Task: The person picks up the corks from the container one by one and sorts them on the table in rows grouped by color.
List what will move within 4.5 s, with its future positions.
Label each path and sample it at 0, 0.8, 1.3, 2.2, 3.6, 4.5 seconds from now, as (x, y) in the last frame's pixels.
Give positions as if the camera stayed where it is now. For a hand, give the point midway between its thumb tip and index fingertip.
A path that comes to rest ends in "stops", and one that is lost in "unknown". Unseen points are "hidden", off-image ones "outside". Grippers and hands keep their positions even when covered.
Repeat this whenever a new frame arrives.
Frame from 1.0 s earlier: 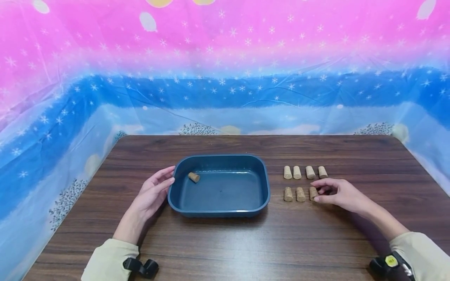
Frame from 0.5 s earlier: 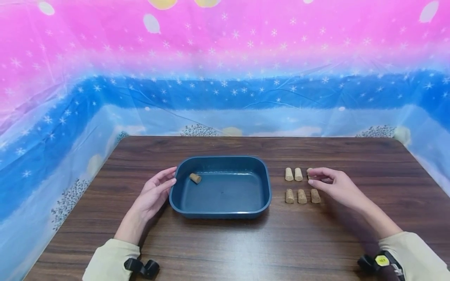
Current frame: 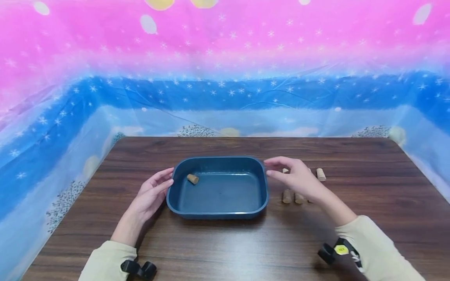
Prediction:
dark brown cork: (193, 179) (193, 179) (193, 179) (193, 182) (191, 173) (207, 175)
right hand: (260, 167) (202, 160) (188, 168) (186, 179) (185, 174) (202, 176)

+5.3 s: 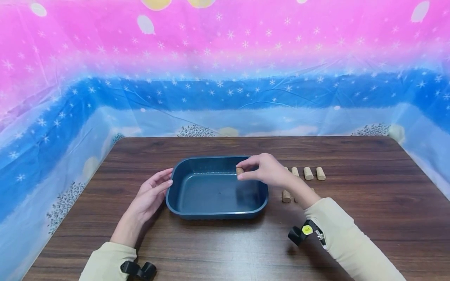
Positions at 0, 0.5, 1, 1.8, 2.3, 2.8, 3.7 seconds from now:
dark brown cork: (240, 171) (260, 169) (281, 170) (321, 187) (326, 194) stops
right hand: (233, 171) (252, 168) (273, 169) (309, 183) (314, 190) stops

